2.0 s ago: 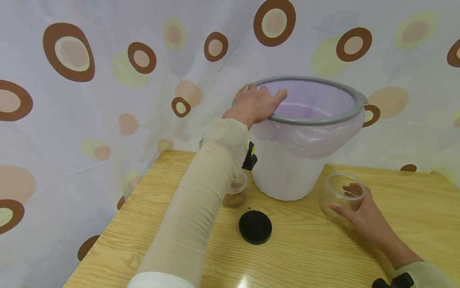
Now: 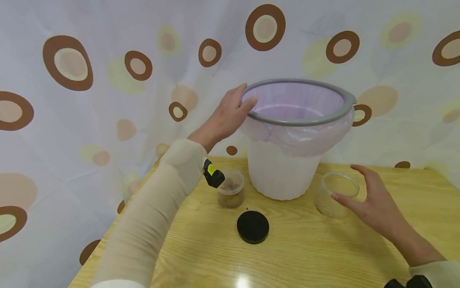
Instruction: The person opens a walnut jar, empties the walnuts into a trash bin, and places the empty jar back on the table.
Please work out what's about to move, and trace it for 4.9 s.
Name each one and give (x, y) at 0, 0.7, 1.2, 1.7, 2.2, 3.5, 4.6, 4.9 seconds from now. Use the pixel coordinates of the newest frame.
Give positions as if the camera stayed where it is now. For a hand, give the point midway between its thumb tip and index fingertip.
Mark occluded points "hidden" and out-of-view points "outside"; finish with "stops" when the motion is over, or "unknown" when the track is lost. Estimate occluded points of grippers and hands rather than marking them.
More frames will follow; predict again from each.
small clear plastic walnut jar: (231, 190) (231, 190) (231, 190) (231, 190) (231, 190) (241, 190) (264, 203) (276, 210)
clear plastic jar lid: (231, 182) (231, 182) (231, 182) (231, 182) (232, 181) (239, 180) (261, 197) (272, 205)
left hand: (256, 92) (234, 121) (230, 145) (234, 166) (238, 178) (246, 175) (272, 192) (282, 200)
right hand: (344, 177) (312, 186) (291, 192) (269, 199) (252, 202) (242, 189) (264, 201) (277, 206)

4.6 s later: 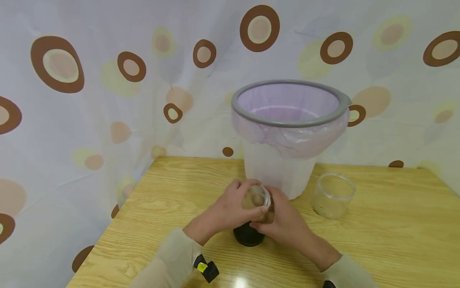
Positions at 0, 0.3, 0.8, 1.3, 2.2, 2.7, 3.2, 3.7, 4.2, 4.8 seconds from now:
small clear plastic walnut jar: (260, 205) (272, 211) (291, 217) (298, 216) stops
clear plastic jar lid: (257, 199) (268, 207) (285, 213) (293, 212) (296, 211) (297, 212) (297, 212) (297, 211) (296, 211) (293, 210)
left hand: (268, 193) (278, 201) (295, 209) (305, 207) (307, 205) (309, 210) (310, 211) (308, 209) (307, 208) (301, 205)
right hand: (260, 202) (273, 208) (291, 214) (299, 213) (301, 211) (300, 213) (303, 212) (301, 211) (303, 212) (296, 214)

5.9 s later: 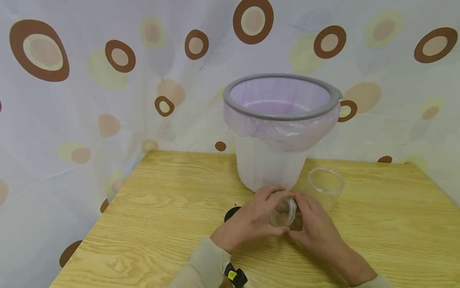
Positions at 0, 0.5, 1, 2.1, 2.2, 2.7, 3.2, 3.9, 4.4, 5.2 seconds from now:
left hand: (293, 209) (292, 207) (293, 210) (291, 207) (292, 207) (287, 201) (291, 207) (289, 203) (289, 207) (285, 203)

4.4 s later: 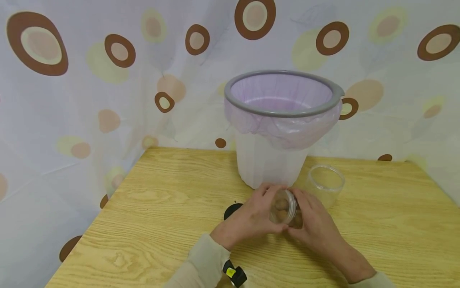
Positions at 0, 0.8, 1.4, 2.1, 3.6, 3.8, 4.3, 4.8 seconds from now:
small clear plastic walnut jar: (288, 209) (287, 208) (287, 210) (287, 210) (297, 203) (301, 199) (313, 187) (321, 174)
clear plastic jar lid: (282, 206) (280, 204) (275, 204) (248, 193) (216, 187) stops
left hand: (289, 204) (285, 201) (283, 198) (256, 188) (227, 181) (227, 182) (228, 181) (230, 166)
right hand: (290, 205) (288, 206) (288, 207) (288, 206) (299, 201) (304, 197) (313, 185) (320, 175)

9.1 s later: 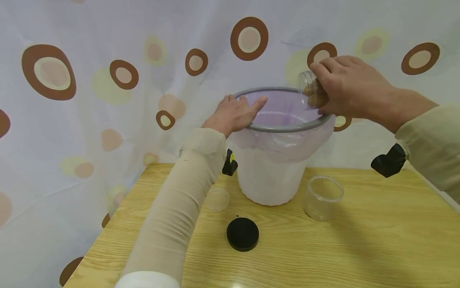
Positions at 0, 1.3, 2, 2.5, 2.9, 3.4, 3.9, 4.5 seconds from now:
small clear plastic walnut jar: (315, 89) (318, 89) (317, 88) (318, 87) (319, 89) (315, 90) (320, 92) (330, 91)
right hand: (319, 95) (322, 92) (323, 92) (324, 86) (328, 88) (330, 91) (331, 90) (339, 94)

